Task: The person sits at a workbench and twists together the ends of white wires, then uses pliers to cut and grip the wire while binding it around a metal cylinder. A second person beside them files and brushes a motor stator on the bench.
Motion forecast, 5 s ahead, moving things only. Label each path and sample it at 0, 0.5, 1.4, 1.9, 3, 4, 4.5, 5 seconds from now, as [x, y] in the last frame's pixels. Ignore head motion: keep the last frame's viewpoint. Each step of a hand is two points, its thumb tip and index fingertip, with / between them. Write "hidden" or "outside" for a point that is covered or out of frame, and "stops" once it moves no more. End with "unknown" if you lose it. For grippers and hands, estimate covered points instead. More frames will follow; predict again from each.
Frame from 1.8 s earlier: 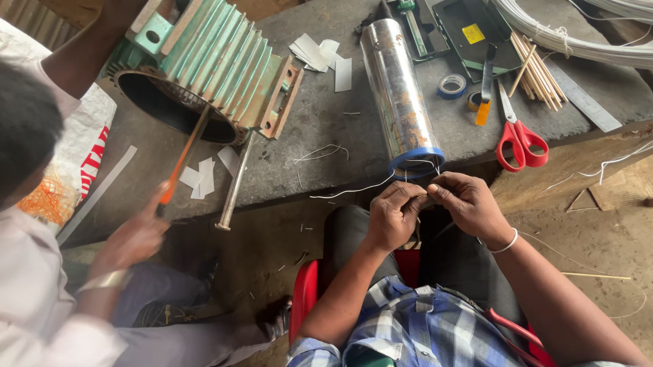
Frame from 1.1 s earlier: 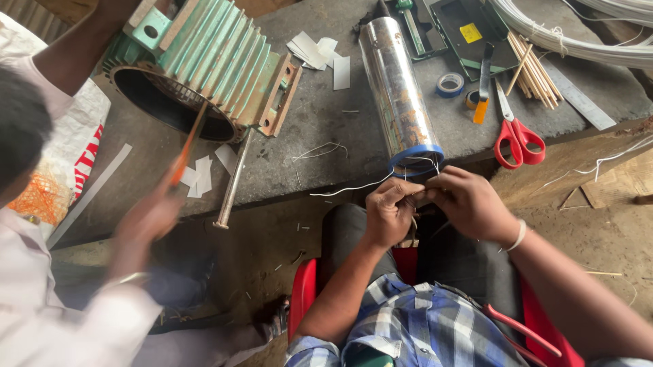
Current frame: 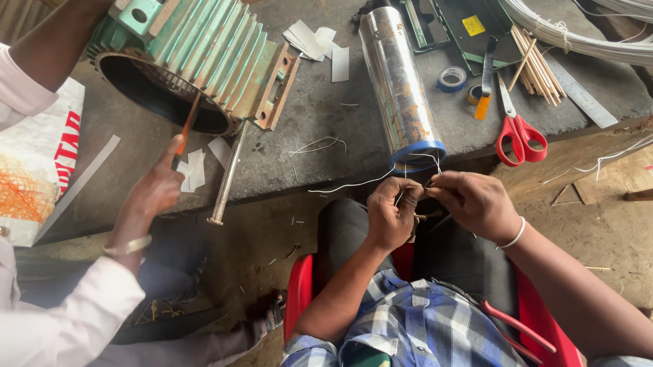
red-handled pliers: [494, 315] [494, 315] [494, 315] [494, 315] [494, 315] [494, 315] [494, 315] [522, 294]
white lead wires with twisted ends: [438, 167] [436, 167] [435, 166] [434, 169] [432, 169] [437, 177] [431, 197] [435, 194]
left hand: [419, 189]/[416, 189] [424, 189]/[421, 186] [420, 195]/[416, 195] [423, 199]/[422, 197] [415, 203]/[415, 200] [413, 201]/[414, 203] [413, 221]/[417, 218] [413, 215]/[419, 217]
right hand: [433, 193]/[438, 177] [430, 194]/[428, 185] [439, 197]/[428, 175] [425, 202]/[422, 199] [427, 206]/[423, 196] [430, 207]/[419, 196] [497, 282]/[499, 265] [583, 309]/[509, 301]

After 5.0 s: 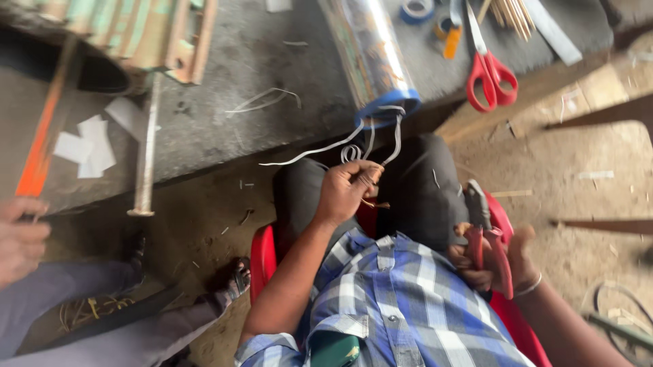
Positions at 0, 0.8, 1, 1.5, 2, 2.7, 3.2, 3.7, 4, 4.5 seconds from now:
red-handled pliers: [486, 236] [426, 202] [414, 188] [414, 186] [449, 161] [426, 183] [408, 181] [399, 183] [401, 179] [402, 176]
white lead wires with twisted ends: [397, 145] [407, 146] [405, 142] [408, 137] [410, 121] [400, 137] [399, 135] [386, 134] stops
black cable connector with copper leads: [373, 199] [373, 194] [371, 190] hidden hidden hidden [375, 199] [367, 177] stops
left hand: [376, 169]/[382, 170] [388, 171]/[389, 170] [385, 170]/[382, 169] [386, 161]/[386, 157] [400, 155]/[391, 155] [386, 174]/[386, 164] [376, 159]/[383, 164] [363, 164]/[366, 157] stops
right hand: [529, 238]/[467, 239] [435, 225]/[429, 202] [415, 210]/[407, 195] [418, 203]/[410, 183] [462, 180]/[459, 170] [423, 204]/[420, 192] [404, 195]/[404, 168] [397, 200]/[396, 180] [397, 192]/[393, 170] [396, 191]/[394, 167]

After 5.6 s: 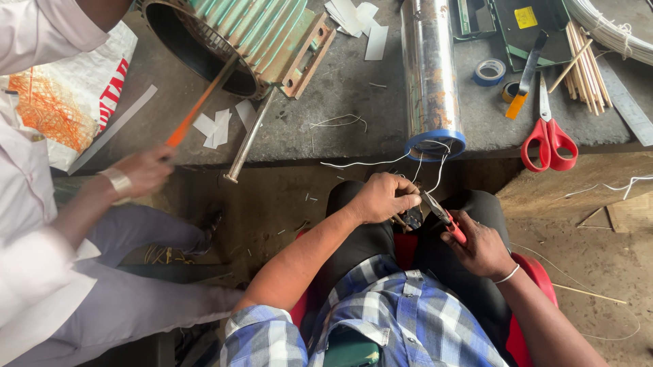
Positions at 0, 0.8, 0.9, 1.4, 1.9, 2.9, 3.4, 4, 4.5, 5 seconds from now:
left hand: [419, 199]/[414, 202] [418, 200]/[412, 197] [418, 201]/[414, 196] [419, 203]/[412, 204] [424, 198]/[422, 199] [422, 202]/[421, 201] [421, 205]/[415, 202] [420, 194]/[428, 206] [420, 199]/[423, 199] [419, 206]/[424, 202]

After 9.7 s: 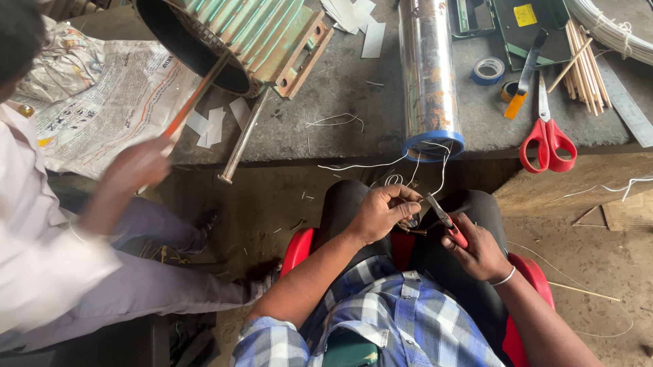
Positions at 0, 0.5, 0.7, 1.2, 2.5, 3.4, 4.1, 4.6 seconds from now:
red-handled pliers: [451, 226] [446, 227] [451, 229] [445, 229] [449, 225] [476, 250] [462, 254] [449, 238]
white lead wires with twisted ends: [443, 178] [441, 178] [443, 180] [437, 180] [440, 178] [449, 193] stops
left hand: [418, 206]/[420, 201] [413, 206]/[419, 195] [417, 203]/[420, 205] [414, 207]/[407, 204] [412, 199]/[417, 206] [427, 217]/[422, 219] [427, 218]/[425, 215] [416, 213]/[422, 223]
right hand: [442, 240]/[445, 219] [440, 241]/[440, 224] [442, 242]/[442, 222] [438, 244]/[440, 222] [442, 241]/[444, 218] [472, 273]/[477, 241] [457, 278]/[466, 242] [440, 247]/[438, 222]

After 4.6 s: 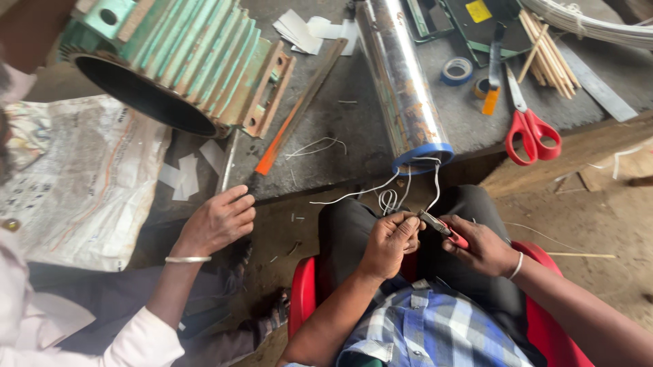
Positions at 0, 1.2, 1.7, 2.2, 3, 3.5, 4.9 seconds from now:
red-handled pliers: [450, 234] [483, 262] [488, 258] [464, 243] [436, 231] [465, 241] [492, 287]
left hand: [415, 219]/[423, 228] [432, 229]/[429, 228] [439, 229]/[435, 224] [420, 226]/[423, 231] [400, 223]/[404, 236] [417, 226]/[420, 223] [419, 224]/[412, 208]
right hand: [443, 246]/[436, 221] [487, 288]/[480, 245] [489, 286]/[489, 251] [461, 258]/[455, 231] [432, 242]/[424, 210] [463, 260]/[456, 224] [476, 263]/[478, 241]

